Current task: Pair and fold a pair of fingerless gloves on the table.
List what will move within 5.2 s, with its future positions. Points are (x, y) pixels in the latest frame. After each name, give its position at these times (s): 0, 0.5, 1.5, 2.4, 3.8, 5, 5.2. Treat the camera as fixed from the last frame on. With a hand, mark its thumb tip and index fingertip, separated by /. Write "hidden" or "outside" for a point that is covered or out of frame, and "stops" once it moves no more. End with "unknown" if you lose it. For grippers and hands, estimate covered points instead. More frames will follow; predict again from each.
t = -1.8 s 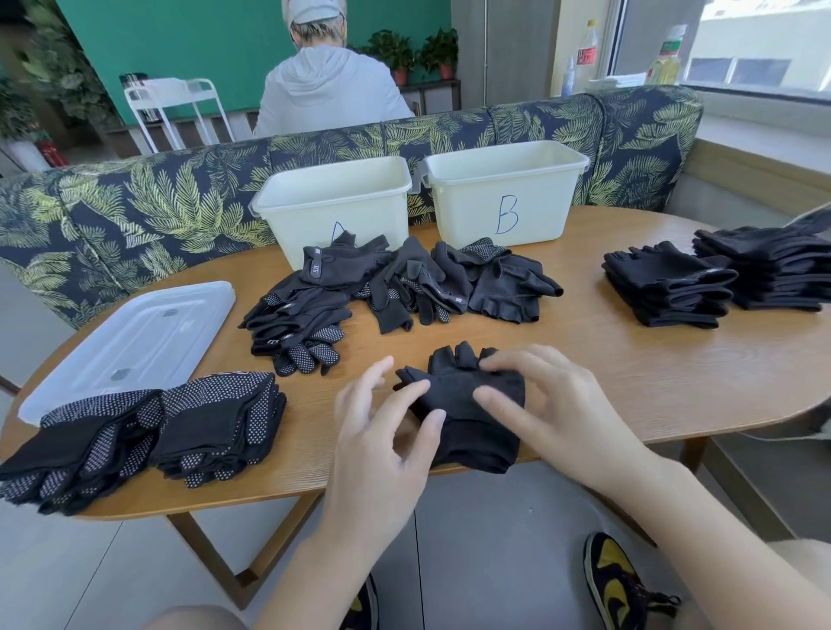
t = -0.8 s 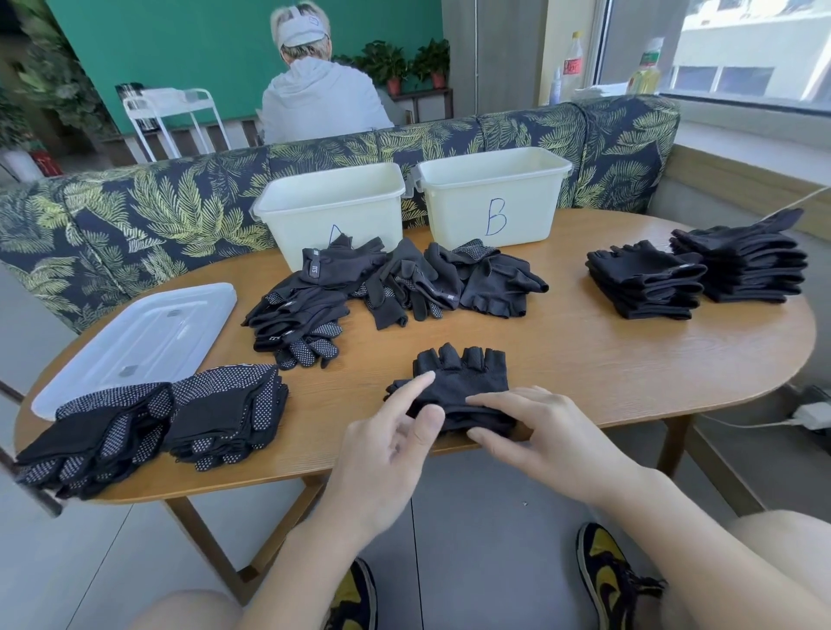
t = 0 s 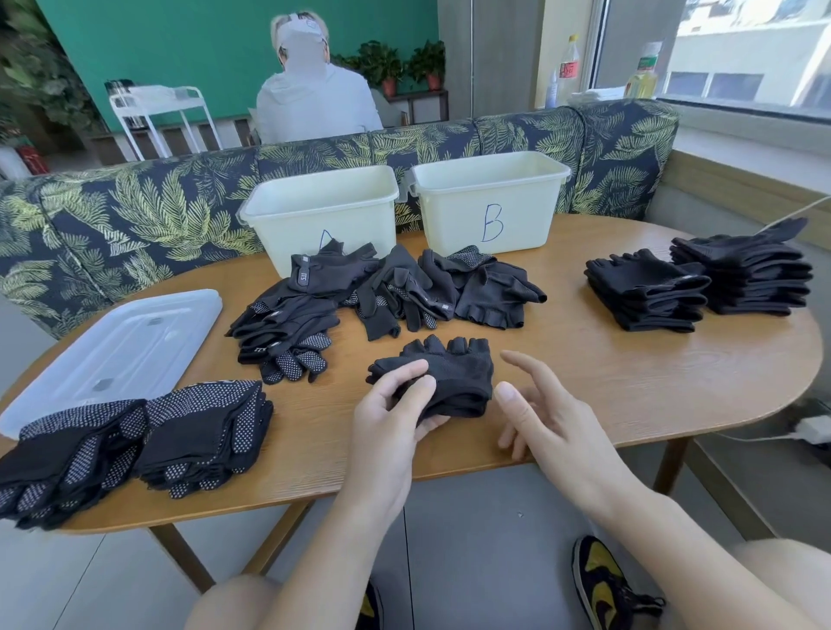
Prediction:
pair of black fingerless gloves: (441, 377) (487, 385) (640, 340) (674, 352) (654, 266) stops
left hand: (427, 381)/(430, 365) (475, 400)/(466, 358) (650, 374)/(632, 271) (665, 337)/(658, 304) (629, 259)/(626, 238) (559, 307)/(557, 289) (489, 338)/(477, 315)
right hand: (507, 392)/(494, 356) (493, 389)/(489, 354) (657, 318)/(611, 328) (716, 312)/(667, 312) (689, 242)/(715, 238) (604, 317)/(589, 307) (525, 346)/(519, 328)

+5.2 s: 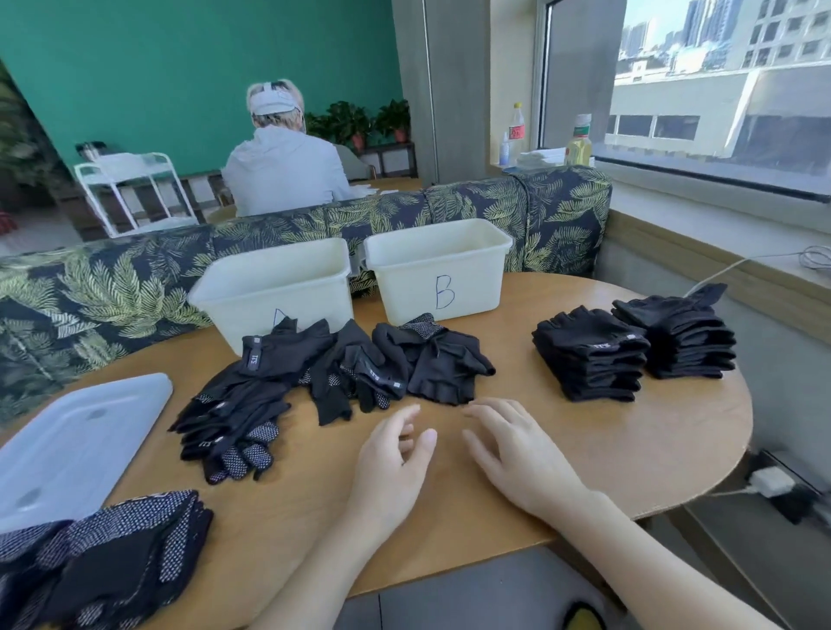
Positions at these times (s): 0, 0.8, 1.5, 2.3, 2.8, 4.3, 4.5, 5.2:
black fingerless glove: (448, 366) (443, 397) (432, 408) (396, 442) (374, 485) (386, 497) stops
left hand: (430, 429)/(420, 402) (390, 443)/(384, 417) (410, 450)/(406, 415) (393, 468)/(398, 463) (350, 491)/(358, 493) (309, 457)/(312, 443) (293, 459)/(290, 440) (268, 454)/(264, 437)
right hand: (467, 433)/(463, 411) (425, 447)/(429, 425) (460, 397)/(472, 374) (457, 406)/(442, 396) (451, 407)/(455, 381) (355, 432)/(354, 418) (328, 416)/(330, 400) (282, 372)/(284, 354)

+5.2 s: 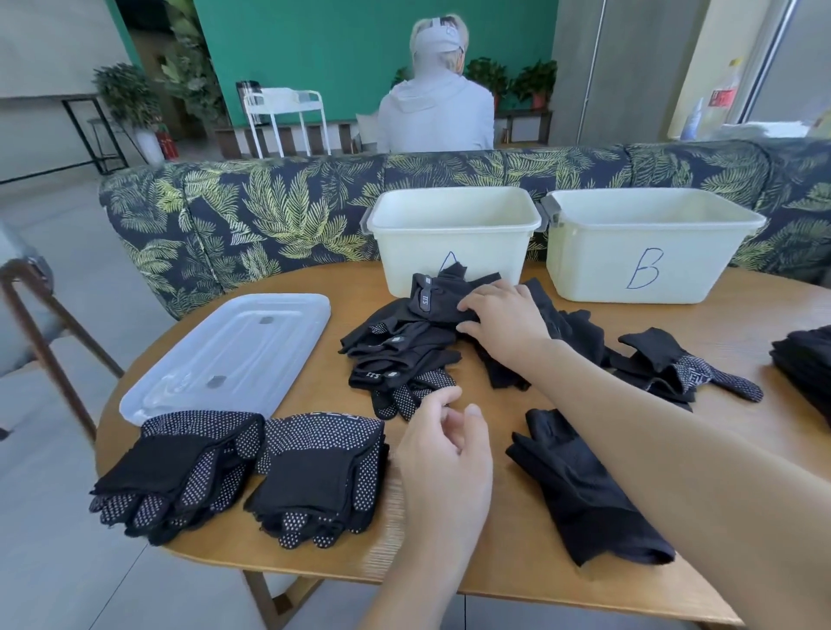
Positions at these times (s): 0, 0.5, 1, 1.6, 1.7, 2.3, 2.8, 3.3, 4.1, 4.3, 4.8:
black fingerless glove with 5.11 strap: (449, 296) (468, 296) (578, 352) (587, 351) (583, 355) (622, 379) (653, 412) (592, 399) (621, 421) (624, 443) (608, 469)
left hand: (472, 404)/(466, 383) (480, 392)/(467, 364) (547, 367)/(535, 341) (564, 353)/(539, 324) (562, 366)/(549, 326) (606, 427)/(595, 345) (666, 432)/(633, 356) (591, 397)/(567, 359) (602, 426)/(593, 376) (610, 459)/(596, 404) (605, 491)/(575, 435)
right hand: (458, 318)/(459, 300) (486, 258)/(479, 263) (615, 343)/(605, 344) (664, 378)/(657, 368) (663, 379)/(651, 369) (687, 360)/(617, 365) (716, 365)/(625, 366) (645, 393)/(619, 384) (629, 441)/(623, 393) (631, 472)/(623, 412) (616, 500)/(610, 440)

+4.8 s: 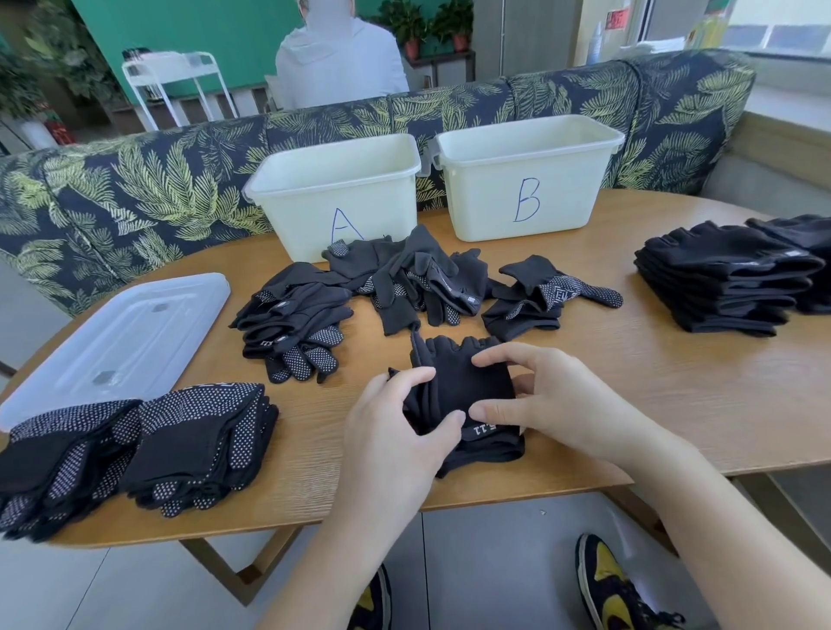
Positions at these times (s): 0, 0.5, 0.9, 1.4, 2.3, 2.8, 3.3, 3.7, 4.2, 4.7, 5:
black fingerless glove: (483, 447) (483, 447) (483, 447) (483, 447) (473, 437) (477, 436) (485, 438) (524, 422) (576, 424) (591, 403) (666, 368)
black fingerless glove with 5.11 strap: (465, 387) (466, 391) (466, 394) (454, 400) (469, 399) (474, 398) (480, 401) (515, 388) (553, 387) (557, 371) (614, 344)
left hand: (462, 407)/(437, 362) (437, 385)/(425, 365) (432, 382)/(430, 349) (440, 396)/(438, 357) (456, 433)/(439, 382) (453, 430)/(424, 366) (486, 444)/(466, 412) (528, 431)/(502, 382) (561, 408)/(531, 352) (552, 388)/(500, 317) (613, 396)/(578, 296)
right hand: (471, 412)/(471, 362) (482, 377)/(486, 343) (475, 375)/(478, 343) (460, 411)/(454, 359) (489, 423)/(521, 442) (496, 409)/(519, 419) (502, 409)/(526, 392) (539, 402)/(544, 401) (575, 399)/(572, 400) (582, 370)/(577, 365) (646, 327)/(589, 333)

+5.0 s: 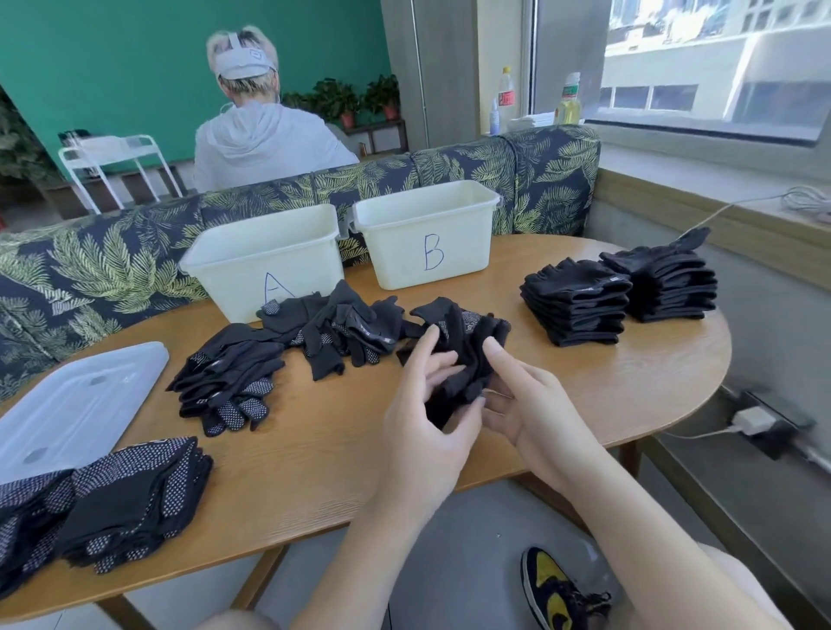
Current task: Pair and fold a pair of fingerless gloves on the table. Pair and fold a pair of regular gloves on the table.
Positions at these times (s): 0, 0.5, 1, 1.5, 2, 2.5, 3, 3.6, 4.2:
black fingerless glove: (465, 372) (543, 374) (611, 332) (616, 292) (592, 240) (580, 276) (585, 281) (587, 282) (582, 275)
black fingerless glove with 5.11 strap: (470, 361) (542, 361) (605, 320) (611, 282) (590, 231) (579, 269) (583, 272) (587, 272) (582, 267)
left hand: (477, 402)/(435, 328) (538, 381)/(520, 334) (586, 299)/(590, 288) (607, 268)/(608, 244) (588, 224)/(571, 196) (579, 274)/(556, 259) (578, 267)/(579, 265) (574, 257)/(576, 283) (430, 331)/(434, 326)
right hand: (487, 345)/(457, 356) (547, 355)/(535, 345) (639, 295)/(596, 287) (648, 252)/(621, 255) (611, 211)/(635, 225) (607, 254)/(648, 270) (607, 271)/(596, 274) (613, 269)/(600, 268) (480, 340)/(476, 334)

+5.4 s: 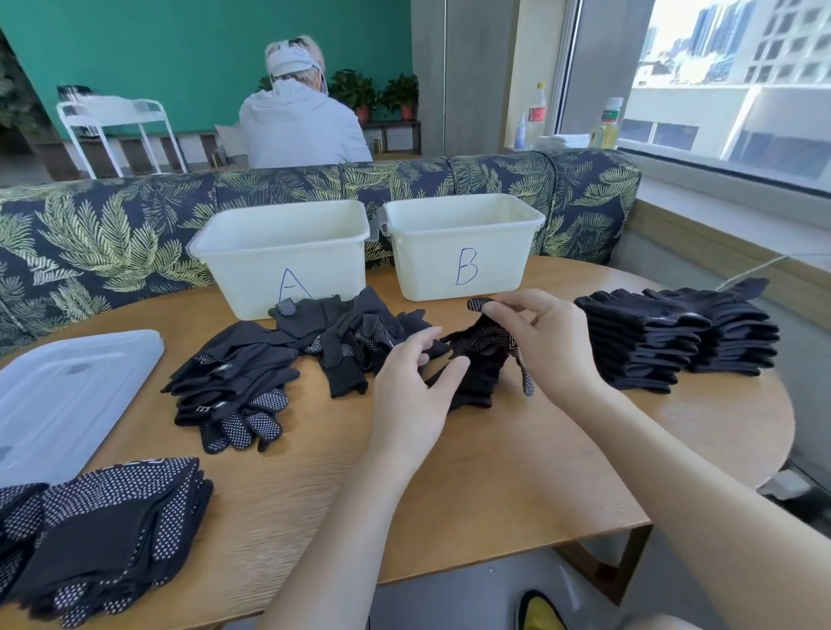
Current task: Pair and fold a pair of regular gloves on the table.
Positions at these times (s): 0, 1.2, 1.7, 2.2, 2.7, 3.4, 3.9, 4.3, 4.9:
black full-finger glove with white grip dots: (487, 344) (414, 358) (377, 363) (400, 412) (426, 457) (405, 448) (392, 486) (395, 494) (399, 491)
crumpled black fingerless glove: (475, 386) (459, 421) (472, 393) (478, 365) stops
left hand: (462, 357)/(441, 325) (411, 348)/(412, 336) (369, 341)/(366, 335) (398, 379)/(396, 377) (423, 431)/(420, 405) (370, 468)/(366, 424) (379, 499)/(372, 474) (348, 481)/(374, 473) (376, 436)/(391, 413)
right hand: (487, 304)/(488, 305) (451, 442)/(452, 387) (476, 380)/(487, 384) (493, 366)/(521, 331) (423, 437)/(422, 403) (450, 385)/(442, 383) (421, 450)/(413, 453) (417, 462)/(428, 467) (409, 441)/(407, 402)

